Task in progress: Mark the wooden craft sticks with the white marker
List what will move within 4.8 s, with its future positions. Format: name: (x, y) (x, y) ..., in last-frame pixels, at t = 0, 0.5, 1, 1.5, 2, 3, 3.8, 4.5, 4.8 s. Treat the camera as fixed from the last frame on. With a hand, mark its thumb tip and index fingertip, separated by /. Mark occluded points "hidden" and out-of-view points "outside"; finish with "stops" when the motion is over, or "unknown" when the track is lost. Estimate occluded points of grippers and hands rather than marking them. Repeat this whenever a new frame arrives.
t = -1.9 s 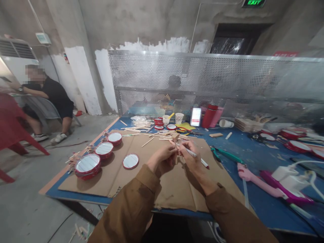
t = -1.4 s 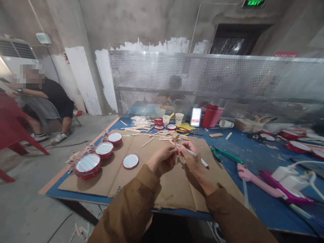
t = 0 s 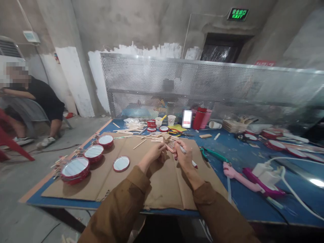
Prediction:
white marker: (182, 149) (171, 149) (168, 152) (159, 151) (167, 144) (179, 150) (173, 153) stops
wooden craft stick: hidden hidden hidden (151, 143) (157, 146) (169, 144) (166, 145) stops
left hand: (170, 146)/(168, 151) (151, 135)/(151, 140) (147, 131)/(147, 137) unknown
right hand: (174, 141)/(173, 144) (170, 147)/(168, 146) (166, 148)/(161, 145) (161, 146)/(157, 146) (167, 144)/(161, 139) (173, 145)/(172, 144) (168, 147)/(166, 147) stops

